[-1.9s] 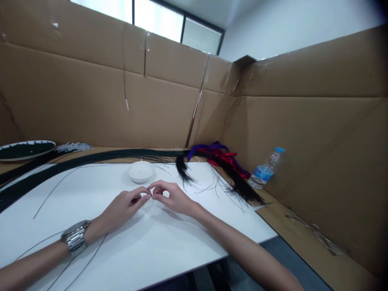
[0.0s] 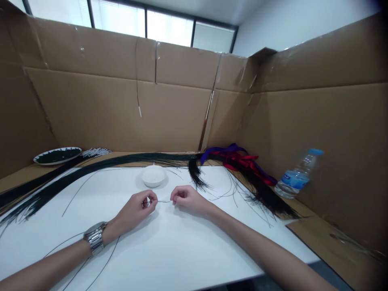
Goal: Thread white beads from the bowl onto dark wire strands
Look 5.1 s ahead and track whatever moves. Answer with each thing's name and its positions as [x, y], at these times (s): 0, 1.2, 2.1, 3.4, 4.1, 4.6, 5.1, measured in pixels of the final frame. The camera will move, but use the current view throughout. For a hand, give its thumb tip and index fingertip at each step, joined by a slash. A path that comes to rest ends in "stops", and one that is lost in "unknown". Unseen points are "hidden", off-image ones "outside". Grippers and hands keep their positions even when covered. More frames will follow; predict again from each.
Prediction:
white bead: [172, 201] [170, 202] [169, 203] [164, 199] [164, 201] [164, 201] [163, 204]
right hand: [175, 201]/[171, 202] [171, 202]/[170, 201] [171, 205]/[169, 203] [166, 201]/[165, 199] [166, 203]/[166, 201] stops

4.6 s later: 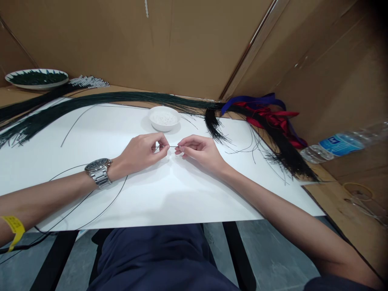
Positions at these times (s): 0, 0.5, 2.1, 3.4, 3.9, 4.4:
dark wire strand: [126, 178] [125, 179] [102, 109] outside [153, 162] [154, 171]
left hand: [167, 148]/[165, 150] [166, 151]/[165, 151] [123, 23]/[128, 54] unknown
right hand: [179, 148]/[179, 147] [179, 151]/[177, 150] [170, 120]/[164, 120] unknown

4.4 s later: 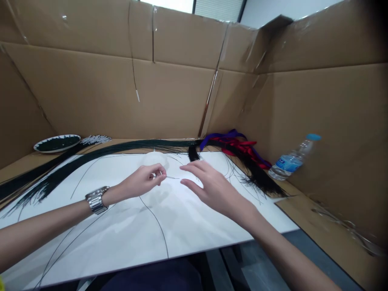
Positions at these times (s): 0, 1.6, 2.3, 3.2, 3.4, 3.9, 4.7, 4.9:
dark wire strand: [149, 209] [120, 211] [100, 219] stops
white bead: hidden hidden hidden hidden hidden [163, 177] [173, 176] [171, 178]
left hand: [166, 176]/[164, 179] [127, 182]/[131, 174] [161, 180]/[161, 184] [157, 180]/[156, 184] [157, 180]/[156, 184] [156, 176]/[156, 179] [156, 180]/[154, 182] [156, 179]/[155, 182]
right hand: [182, 186]/[177, 176] [175, 183]/[175, 189] [165, 181]/[166, 187] [159, 161]/[155, 164] [155, 162]/[152, 165] [166, 179]/[164, 180] [173, 177]/[172, 176] [171, 178]/[171, 177]

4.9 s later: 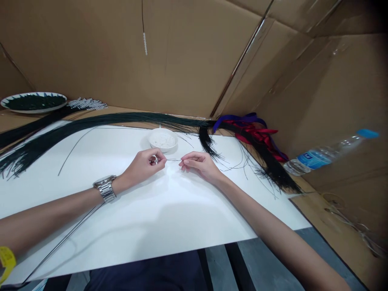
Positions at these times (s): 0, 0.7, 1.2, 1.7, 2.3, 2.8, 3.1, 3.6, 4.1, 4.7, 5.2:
white bead: [182, 161] [182, 161] [182, 162] [181, 162] [181, 162] [179, 162] [179, 163] [178, 163] [178, 162] [177, 164] [173, 168]
left hand: [165, 161]/[163, 164] [165, 161]/[164, 165] [166, 161]/[164, 164] [165, 162]/[164, 165] [166, 162]/[164, 165] [166, 164]/[165, 167] [166, 165]/[165, 167] [165, 164]/[165, 167] [166, 168]/[166, 170] [165, 169]/[165, 171] [173, 172]/[171, 167]
right hand: [184, 161]/[182, 160] [183, 161]/[183, 161] [182, 163]/[184, 162] [183, 163]/[184, 161] [182, 163]/[183, 162] [179, 163]/[181, 162] [179, 163]/[181, 162] [178, 164]/[180, 163] [179, 163]/[176, 159] [177, 165]/[177, 165] [175, 167]/[173, 170]

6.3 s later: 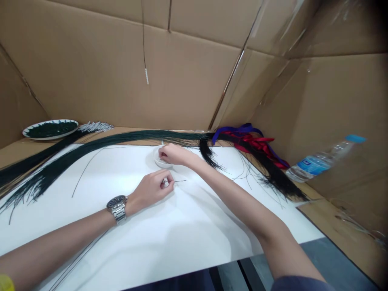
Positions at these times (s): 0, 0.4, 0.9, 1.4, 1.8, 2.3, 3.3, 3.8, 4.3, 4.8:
dark wire strand: [102, 235] [105, 232] [108, 227] stops
left hand: [170, 182]/[171, 185] [169, 181]/[170, 183] [171, 174]/[170, 178] [173, 179]/[171, 182] stops
right hand: [165, 156]/[162, 159] [171, 157]/[168, 158] [185, 178]/[183, 180] [182, 178]/[179, 179] [183, 175]/[181, 177] [183, 174]/[180, 176] [190, 177]/[188, 176] [188, 177]/[186, 176] stops

